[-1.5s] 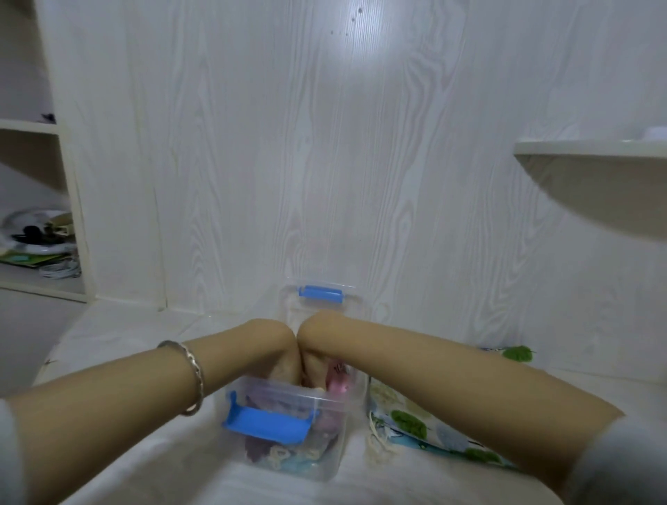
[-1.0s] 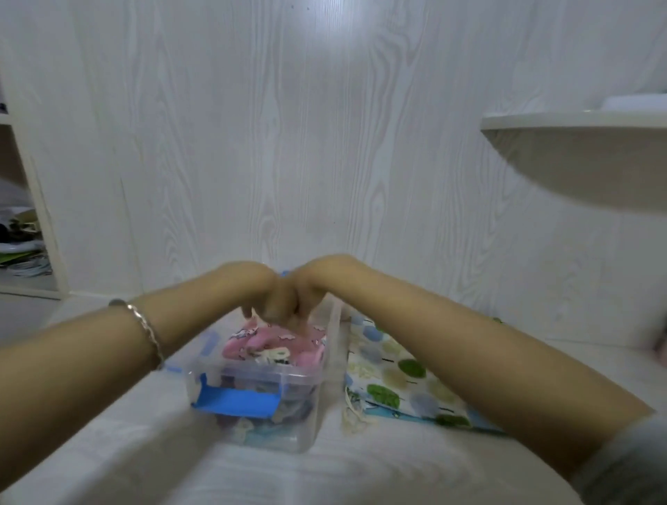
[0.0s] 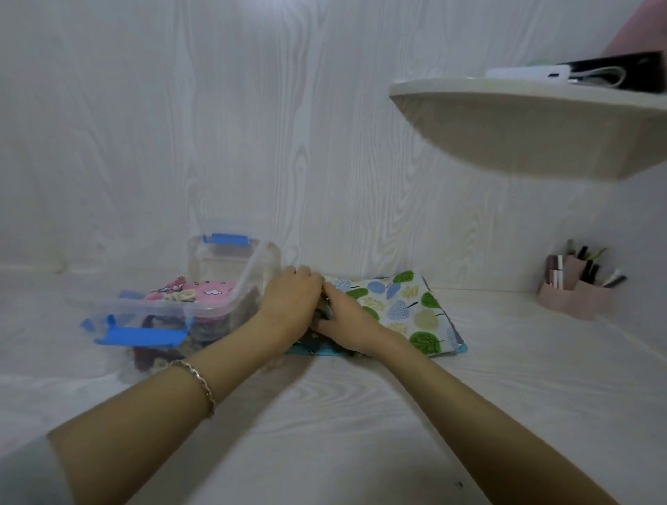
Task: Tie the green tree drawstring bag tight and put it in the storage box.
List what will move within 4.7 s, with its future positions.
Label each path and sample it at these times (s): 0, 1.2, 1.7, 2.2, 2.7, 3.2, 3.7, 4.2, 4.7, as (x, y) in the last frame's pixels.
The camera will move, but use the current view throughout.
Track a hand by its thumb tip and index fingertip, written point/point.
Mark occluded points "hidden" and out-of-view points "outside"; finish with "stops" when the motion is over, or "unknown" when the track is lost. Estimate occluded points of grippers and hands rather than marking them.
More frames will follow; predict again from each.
green tree drawstring bag: (379, 311) (377, 241) (331, 297) (324, 337) (324, 337) (323, 337) (321, 338) (321, 335) (322, 342)
left hand: (306, 301)/(314, 283) (286, 121)/(313, 120) (222, 158)/(246, 150) (330, 164)/(342, 174) (338, 188)/(350, 227) (357, 233)/(354, 261) (349, 236)/(346, 248) (321, 213)/(331, 238) (316, 235)/(307, 246)
right hand: (309, 318)/(307, 291) (456, 99)/(449, 105) (440, 201)/(438, 206) (358, 227)/(356, 238) (341, 227)/(333, 245) (353, 234)/(344, 243) (370, 257)/(350, 270) (417, 209)/(399, 217) (367, 247)/(370, 270)

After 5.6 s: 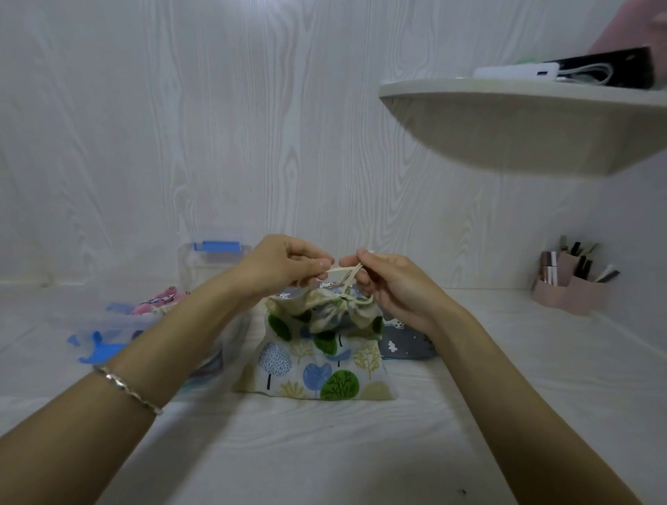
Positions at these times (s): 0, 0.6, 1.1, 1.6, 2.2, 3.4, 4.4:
left hand: (327, 268)/(332, 262) (309, 278)/(317, 279) (346, 270)/(343, 278) (337, 270)/(330, 287) (340, 266)/(342, 263) (324, 274)/(328, 272) (324, 286)/(320, 284)
right hand: (356, 254)/(338, 267) (365, 249)/(354, 269) (345, 277)/(362, 262) (342, 272)/(331, 273) (338, 272)/(339, 283) (368, 261)/(361, 274) (363, 277)/(361, 289)

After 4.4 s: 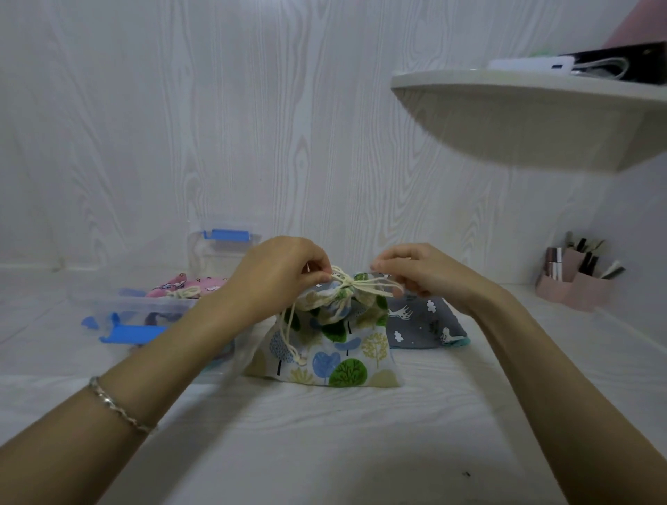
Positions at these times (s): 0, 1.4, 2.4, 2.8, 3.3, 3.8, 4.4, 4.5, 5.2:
green tree drawstring bag: (329, 338) (325, 342) (326, 340) (328, 340) (328, 337) (329, 336) (327, 340) (327, 334) (335, 153)
left hand: (336, 274)/(332, 273) (338, 278)/(345, 261) (339, 279)/(338, 275) (336, 268)/(337, 284) (341, 261)/(347, 274) (337, 267)/(338, 275) (324, 264)/(323, 277) (325, 250)/(321, 264) (317, 151)/(371, 220)
right hand: (374, 267)/(371, 278) (333, 289)/(340, 296) (343, 278)/(354, 263) (343, 271)/(348, 264) (352, 260)/(352, 267) (382, 259)/(388, 270) (341, 323)/(326, 281) (338, 286)/(335, 282) (341, 39)/(327, 36)

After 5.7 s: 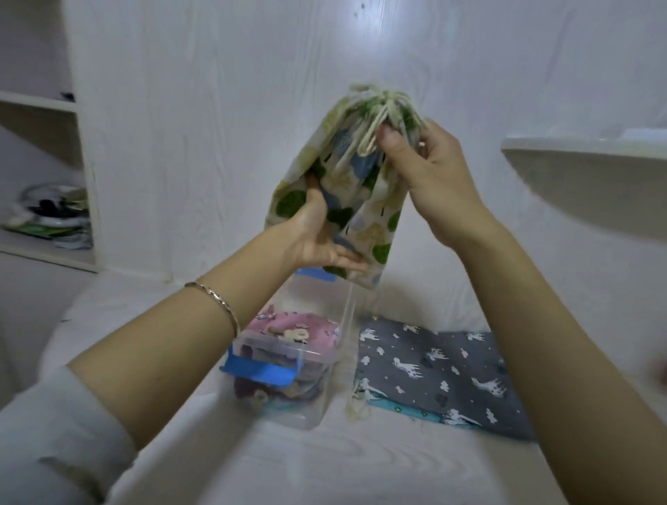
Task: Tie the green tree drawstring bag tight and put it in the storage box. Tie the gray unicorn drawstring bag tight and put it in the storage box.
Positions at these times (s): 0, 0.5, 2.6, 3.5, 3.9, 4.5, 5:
green tree drawstring bag: (348, 185) (322, 209) (304, 304) (310, 321) (310, 328) (346, 329) (346, 329)
gray unicorn drawstring bag: (436, 375) (436, 375) (436, 375) (436, 375) (436, 375) (436, 375) (462, 371)
left hand: (323, 166)/(359, 221) (306, 204)/(335, 242) (296, 365)/(292, 366) unknown
right hand: (380, 127)/(369, 129) (349, 169)/(337, 174) (316, 262)/(315, 266) (299, 319)/(296, 306) (315, 349)/(315, 327) (433, 351)/(415, 324) (396, 397)/(384, 368)

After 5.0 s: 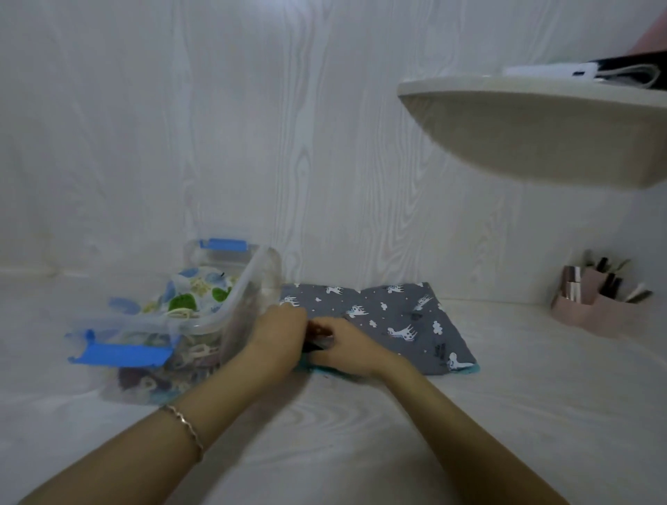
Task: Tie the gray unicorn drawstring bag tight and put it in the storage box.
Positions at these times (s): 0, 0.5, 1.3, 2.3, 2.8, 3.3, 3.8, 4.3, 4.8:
gray unicorn drawstring bag: (377, 323) (354, 263) (380, 289) (327, 307) (328, 355) (333, 369) (320, 379) (325, 386) (327, 389)
left hand: (287, 330)/(295, 323) (324, 279)/(329, 316) (263, 162)/(269, 168) (232, 133)/(221, 150) (160, 156)/(157, 168) (156, 188)/(155, 200) (293, 156)/(263, 170) (325, 187)/(323, 195) (328, 229)/(332, 243)
right hand: (308, 358)/(297, 331) (367, 225)/(355, 223) (416, 117)/(414, 158) (432, 182)/(429, 172) (440, 257)/(442, 251) (444, 283)/(446, 277) (355, 230)/(348, 228) (320, 221)/(312, 239) (353, 219)/(336, 229)

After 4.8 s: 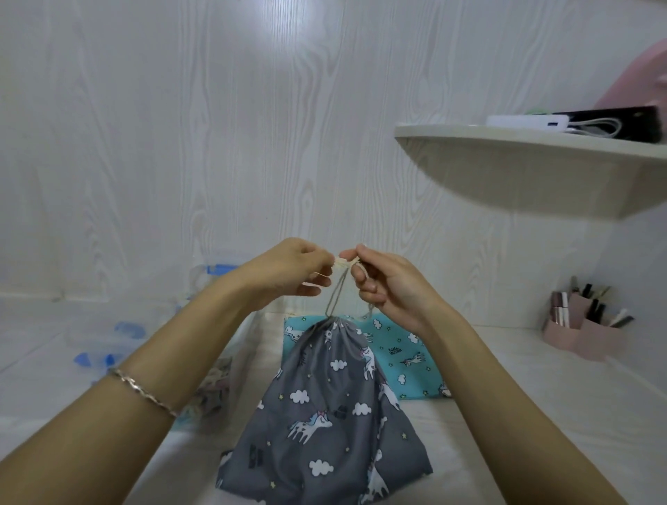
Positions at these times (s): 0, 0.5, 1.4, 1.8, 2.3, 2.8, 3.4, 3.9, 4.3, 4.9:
gray unicorn drawstring bag: (328, 414) (336, 414) (343, 418) (341, 417) (317, 400) (327, 421) (331, 422) (333, 416) (345, 408) (336, 417)
left hand: (334, 260)/(338, 272) (376, 272)/(378, 282) (366, 257)/(349, 286) (357, 238)/(345, 270) (283, 218)/(276, 237) (345, 230)/(339, 257) (325, 242)/(321, 244) (348, 297)/(351, 304) (300, 247)/(306, 259) (289, 182)/(299, 188)
right hand: (357, 250)/(341, 259) (372, 256)/(356, 266) (360, 289)/(358, 294) (420, 227)/(401, 239) (403, 239)/(388, 260) (325, 301)/(301, 315) (333, 277)/(310, 300) (348, 266)/(326, 283) (375, 264)/(359, 277) (365, 258)/(343, 279)

